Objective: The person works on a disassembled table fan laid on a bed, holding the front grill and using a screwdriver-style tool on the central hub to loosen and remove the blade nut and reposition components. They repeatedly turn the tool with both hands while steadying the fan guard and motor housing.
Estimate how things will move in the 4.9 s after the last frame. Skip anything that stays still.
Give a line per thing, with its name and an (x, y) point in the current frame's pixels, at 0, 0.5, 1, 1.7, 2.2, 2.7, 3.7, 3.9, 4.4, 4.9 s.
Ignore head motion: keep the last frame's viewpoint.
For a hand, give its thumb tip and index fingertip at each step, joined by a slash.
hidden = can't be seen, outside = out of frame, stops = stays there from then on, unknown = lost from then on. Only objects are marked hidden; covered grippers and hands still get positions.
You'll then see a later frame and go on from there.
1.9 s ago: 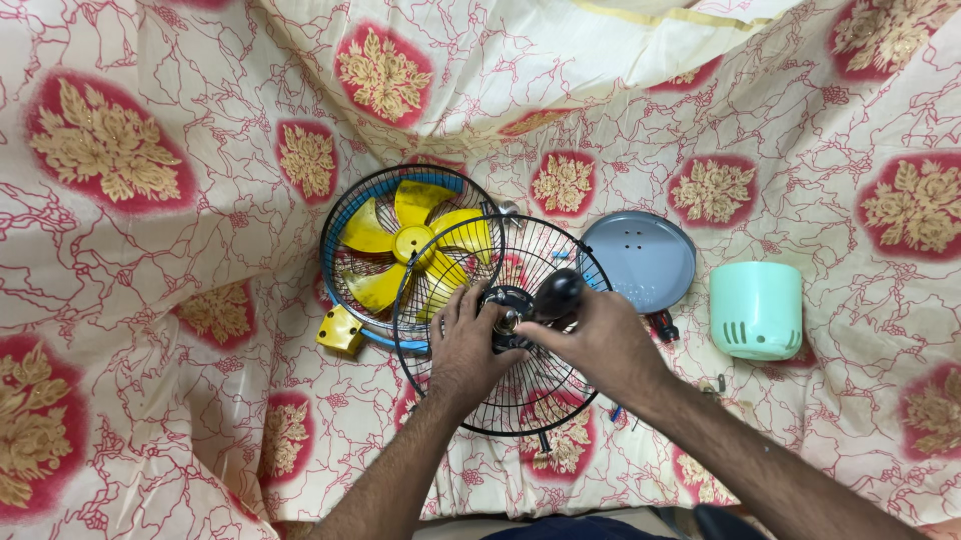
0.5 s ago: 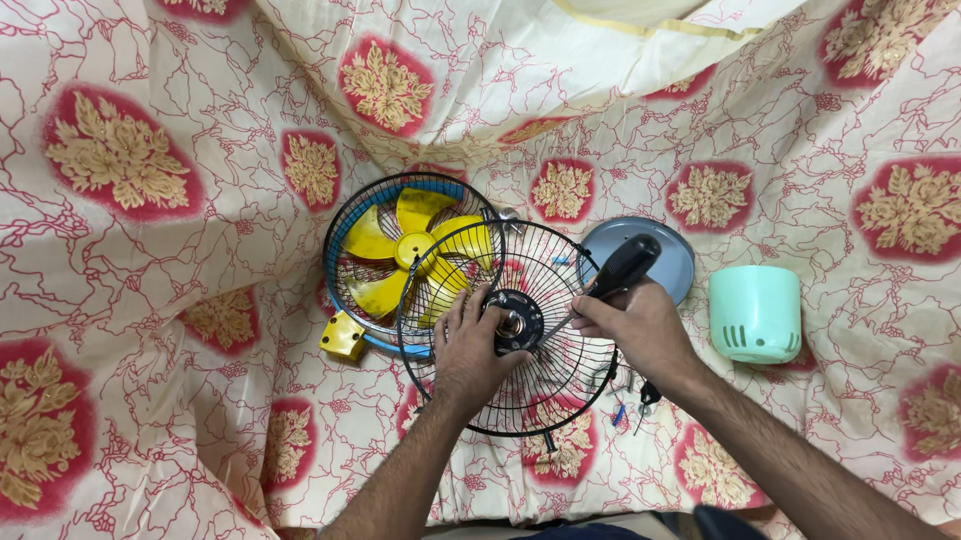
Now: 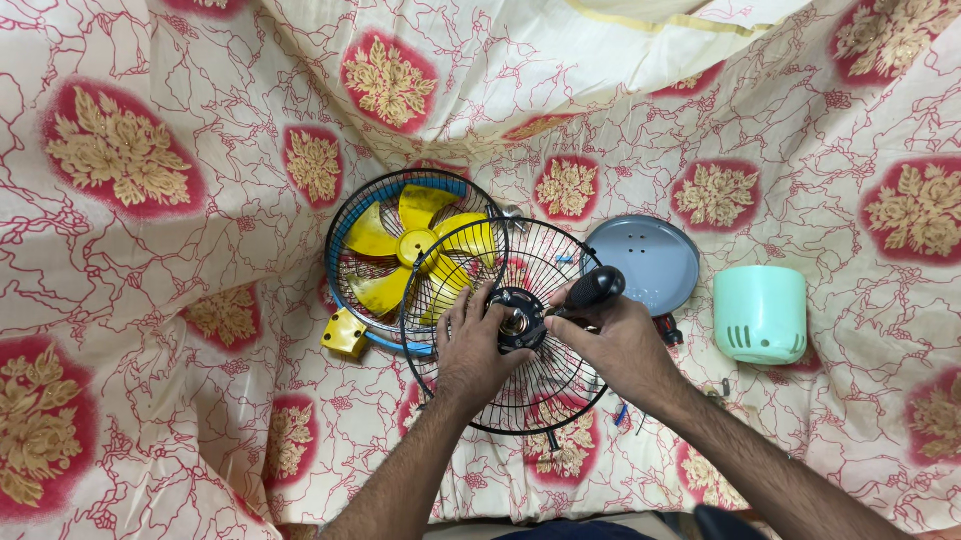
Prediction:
black-handled screwdriver: (580, 299) (566, 317) (570, 322) (572, 307) (571, 308) (568, 311) (565, 311) (562, 314) (566, 316) (558, 324)
right hand: (553, 325)/(558, 305) (547, 346)/(547, 323) (544, 349)/(567, 325) (546, 338)/(549, 312) (549, 339)/(549, 315) (544, 341)/(564, 324) (540, 343)/(543, 318) (540, 344)/(539, 325) (534, 345)/(564, 328) (531, 351)/(545, 331)

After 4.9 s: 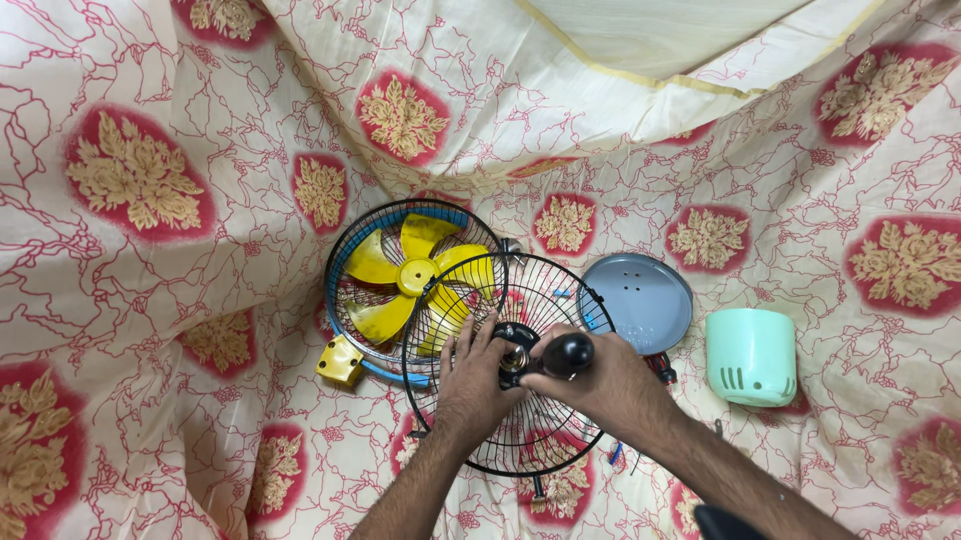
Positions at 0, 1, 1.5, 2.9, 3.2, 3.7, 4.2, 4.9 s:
black-handled screwdriver: (556, 359) (626, 326) (543, 415) (629, 371) (635, 409) (623, 411) (633, 409) (635, 412)
left hand: (529, 394)/(511, 348) (527, 385)/(496, 345) (514, 386)/(504, 375) stops
right hand: (528, 386)/(542, 366) (593, 347)/(595, 347) (569, 432)/(536, 406) (607, 382)/(614, 381) (613, 415)/(626, 414) (602, 414)/(623, 410) (600, 416)/(626, 426) (600, 416)/(625, 437)

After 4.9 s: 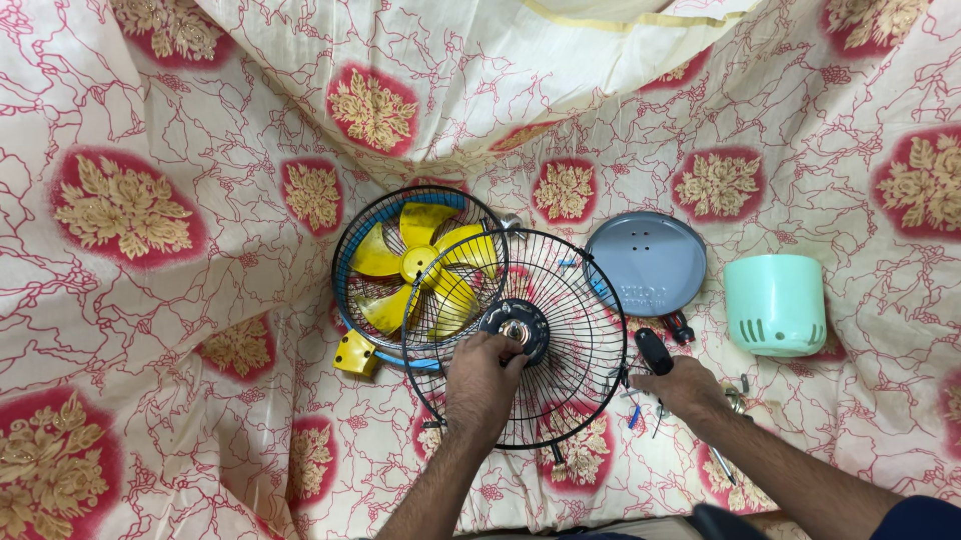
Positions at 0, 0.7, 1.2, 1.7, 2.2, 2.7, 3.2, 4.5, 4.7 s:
black-handled screwdriver: (667, 374) (666, 374) (663, 373) (689, 284) (561, 248) (554, 246) (548, 255) (544, 256) (534, 250)
black wire fan guard with hub: (515, 334) (514, 334) (514, 333) (517, 331) (529, 327) stops
left hand: (524, 360)/(515, 354) (528, 359)/(520, 348) (527, 359)/(497, 331) (546, 365)/(500, 307) (555, 362)/(514, 301) stops
right hand: (630, 382)/(658, 400) (630, 382)/(659, 400) (631, 382)/(660, 396) (671, 277)/(671, 270) (545, 263)/(549, 245) (537, 263)/(548, 240) (543, 283)/(534, 264) (518, 278)/(551, 261) (522, 288)/(515, 268)

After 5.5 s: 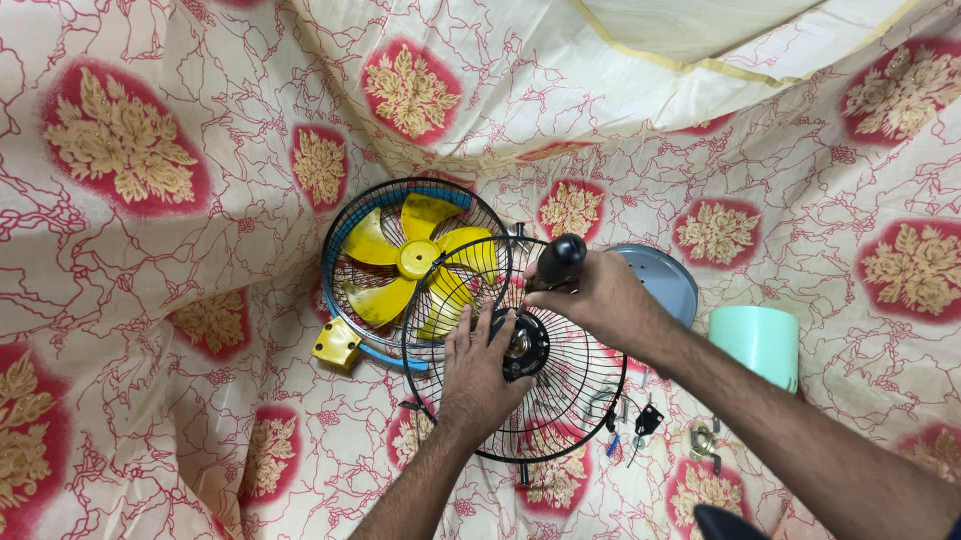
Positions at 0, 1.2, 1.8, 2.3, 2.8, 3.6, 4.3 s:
black-handled screwdriver: (553, 270) (554, 258) (709, 300) (645, 386) (633, 394) (631, 387) (686, 327)
black wire fan guard with hub: (515, 345) (513, 342) (505, 342) (489, 340) (479, 343) (491, 339) (511, 337)
left hand: (531, 385)/(507, 314) (527, 384)/(502, 310) (519, 383)/(495, 307) (496, 388)/(480, 304) (485, 391)/(468, 309) (505, 392)/(485, 297) (525, 406)/(503, 290)
right hand: (527, 304)/(533, 281) (524, 284)/(553, 280) (685, 289)/(681, 294) (630, 395)/(645, 389) (615, 402)/(639, 393) (628, 387)/(641, 368) (685, 334)/(674, 329)

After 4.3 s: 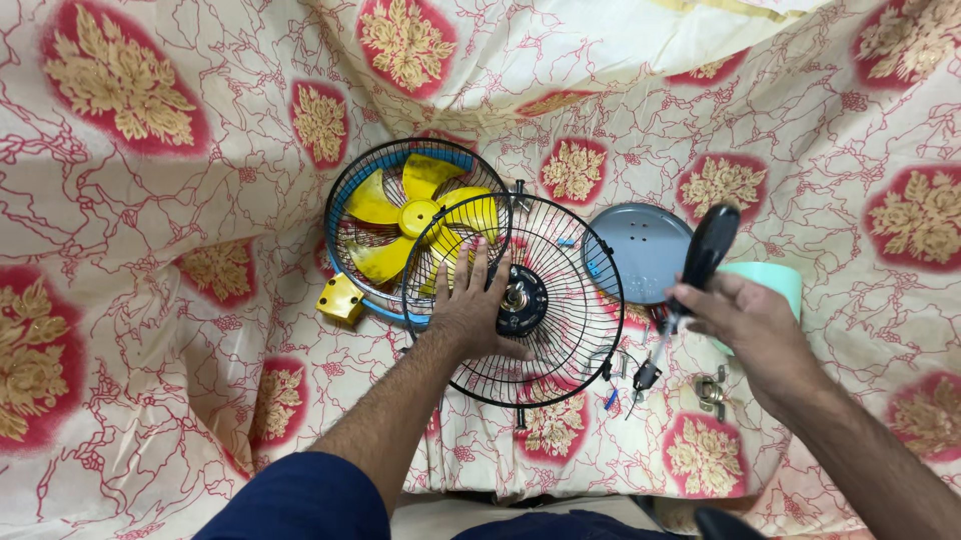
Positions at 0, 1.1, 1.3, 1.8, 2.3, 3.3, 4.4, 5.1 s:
black-handled screwdriver: (688, 285) (588, 286) (585, 295) (579, 294) (573, 292) (577, 292) (570, 298) (557, 297)
right hand: (686, 291)/(676, 288) (566, 308)/(567, 288) (564, 315)/(565, 294) (561, 318)/(560, 301) (543, 319)/(545, 295) (542, 317)/(566, 306) (543, 326)/(549, 304) (532, 326)/(542, 307)

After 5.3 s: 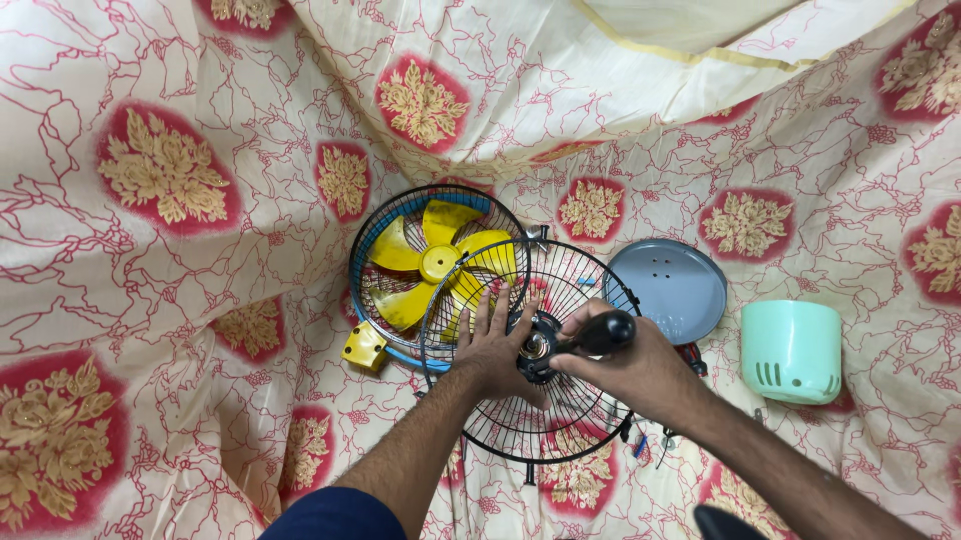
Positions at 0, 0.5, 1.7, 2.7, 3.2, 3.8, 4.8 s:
right hand: (554, 366)/(568, 342) (565, 365)/(577, 353) (565, 369)/(589, 356) (568, 363)/(566, 341) (561, 361)/(559, 339) (563, 369)/(580, 354) (564, 372)/(579, 348)

